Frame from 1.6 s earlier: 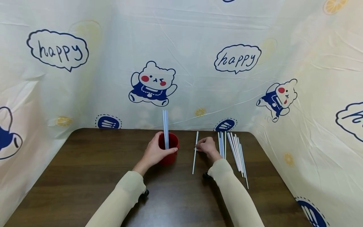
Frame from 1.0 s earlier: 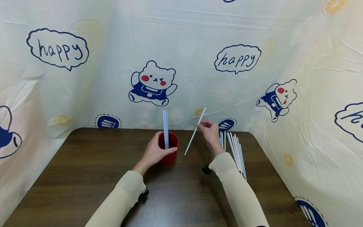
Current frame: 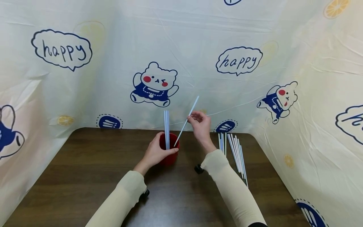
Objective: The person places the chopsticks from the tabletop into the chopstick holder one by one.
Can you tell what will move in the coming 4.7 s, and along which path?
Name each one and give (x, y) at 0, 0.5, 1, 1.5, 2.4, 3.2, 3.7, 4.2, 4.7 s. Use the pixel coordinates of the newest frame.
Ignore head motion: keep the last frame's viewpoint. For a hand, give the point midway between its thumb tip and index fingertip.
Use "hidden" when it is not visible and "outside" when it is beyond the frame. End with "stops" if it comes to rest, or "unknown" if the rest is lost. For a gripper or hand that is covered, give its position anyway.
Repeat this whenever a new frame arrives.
light blue chopstick: (186, 122) (180, 129) (176, 135) (175, 136) (171, 135) hidden hidden hidden hidden
right hand: (183, 115) (176, 125) (172, 130) (170, 132) (175, 127) (198, 132) (207, 139) stops

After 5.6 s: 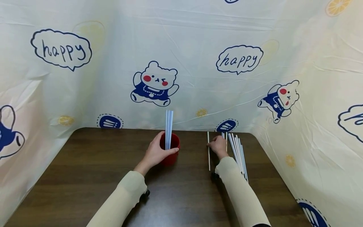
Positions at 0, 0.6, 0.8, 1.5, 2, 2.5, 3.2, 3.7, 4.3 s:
pale green chopstick: (209, 151) (203, 153) (201, 153) (198, 127) (191, 116) (182, 125) (175, 134) (174, 135) (172, 135)
right hand: (205, 145) (199, 146) (196, 145) (196, 120) (187, 108) (178, 121) (171, 129) (168, 130) (168, 131)

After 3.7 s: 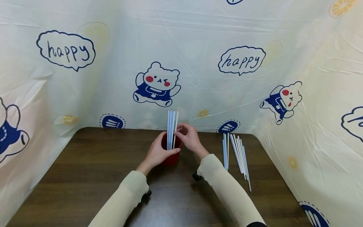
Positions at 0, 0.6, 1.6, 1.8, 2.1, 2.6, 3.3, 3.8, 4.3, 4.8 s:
periwinkle blue chopstick: (225, 158) (225, 158) (225, 158) (225, 158) (225, 158) (225, 161) (220, 157) (210, 161) (202, 159) (200, 145)
right hand: (170, 130) (170, 131) (199, 136) (206, 138) (212, 141) (217, 141) (213, 147) (204, 149) (197, 146) (199, 132)

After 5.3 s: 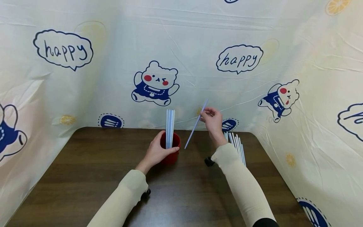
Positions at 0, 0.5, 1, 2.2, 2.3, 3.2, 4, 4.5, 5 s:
periwinkle blue chopstick: (196, 124) (189, 120) (181, 129) (173, 134) hidden hidden hidden hidden hidden
periwinkle blue chopstick: (226, 150) (226, 150) (226, 150) (226, 150) (226, 150) hidden (226, 151) (222, 150) (216, 149)
right hand: (196, 111) (189, 108) (178, 119) (172, 126) (174, 126) (209, 136) (220, 141) (218, 141) (212, 142)

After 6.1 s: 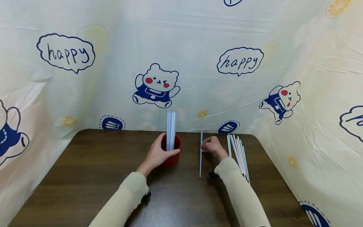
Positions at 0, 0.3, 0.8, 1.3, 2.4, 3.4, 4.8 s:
periwinkle blue chopstick: (201, 154) (202, 137) (196, 115) (182, 129) (174, 136) hidden hidden
right hand: (197, 145) (199, 128) (194, 109) (179, 124) (168, 131) (203, 133) (219, 143)

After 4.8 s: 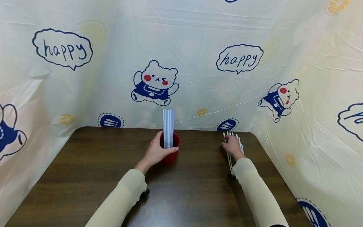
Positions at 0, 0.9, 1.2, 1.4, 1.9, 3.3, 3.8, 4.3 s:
pale green chopstick: (227, 151) (213, 148) (210, 148) (208, 149) (202, 152) (190, 114) (187, 113) (179, 127)
right hand: (218, 141) (212, 142) (209, 144) (206, 144) (197, 145) (188, 109) (183, 109) (175, 124)

